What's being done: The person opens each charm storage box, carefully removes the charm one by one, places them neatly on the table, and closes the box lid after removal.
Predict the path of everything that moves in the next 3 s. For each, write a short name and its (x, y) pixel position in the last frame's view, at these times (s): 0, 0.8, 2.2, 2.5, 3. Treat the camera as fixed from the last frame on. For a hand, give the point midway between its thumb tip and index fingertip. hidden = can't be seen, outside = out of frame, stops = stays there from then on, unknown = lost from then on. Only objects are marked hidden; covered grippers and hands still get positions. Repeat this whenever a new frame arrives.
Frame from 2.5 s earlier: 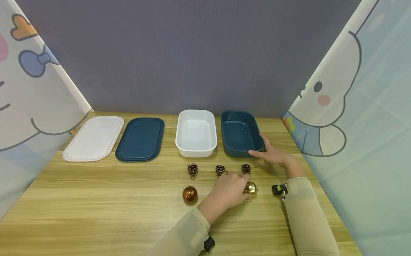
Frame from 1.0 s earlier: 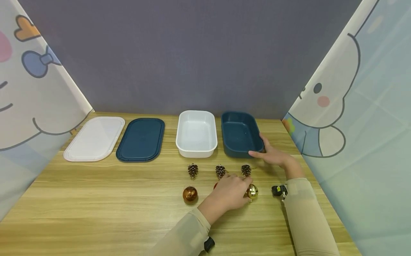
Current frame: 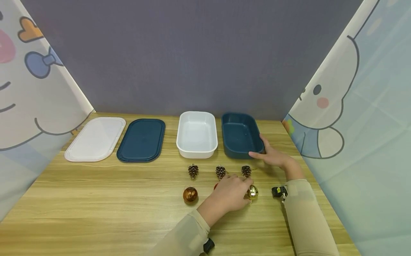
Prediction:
left hand: (254, 196) (253, 192) (230, 158) (222, 151) unknown

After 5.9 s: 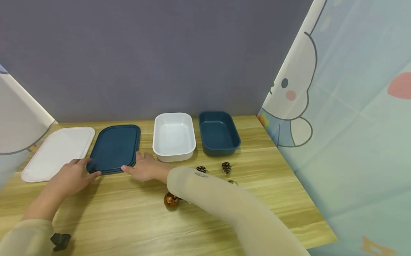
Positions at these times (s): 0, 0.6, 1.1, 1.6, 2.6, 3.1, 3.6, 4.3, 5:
dark blue box lid: (115, 149) (115, 149) (115, 149) (115, 149) (108, 150) (102, 138) (104, 131) (116, 120) (141, 121)
left hand: (87, 168) (85, 168) (85, 171) (86, 170) (74, 166) (69, 152) (70, 145) (85, 135) (112, 136)

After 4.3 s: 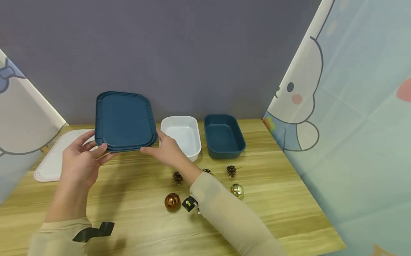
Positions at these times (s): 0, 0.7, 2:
dark blue box lid: (125, 122) (148, 123) hidden
left hand: (95, 136) (120, 137) unknown
right hand: (145, 137) (168, 138) unknown

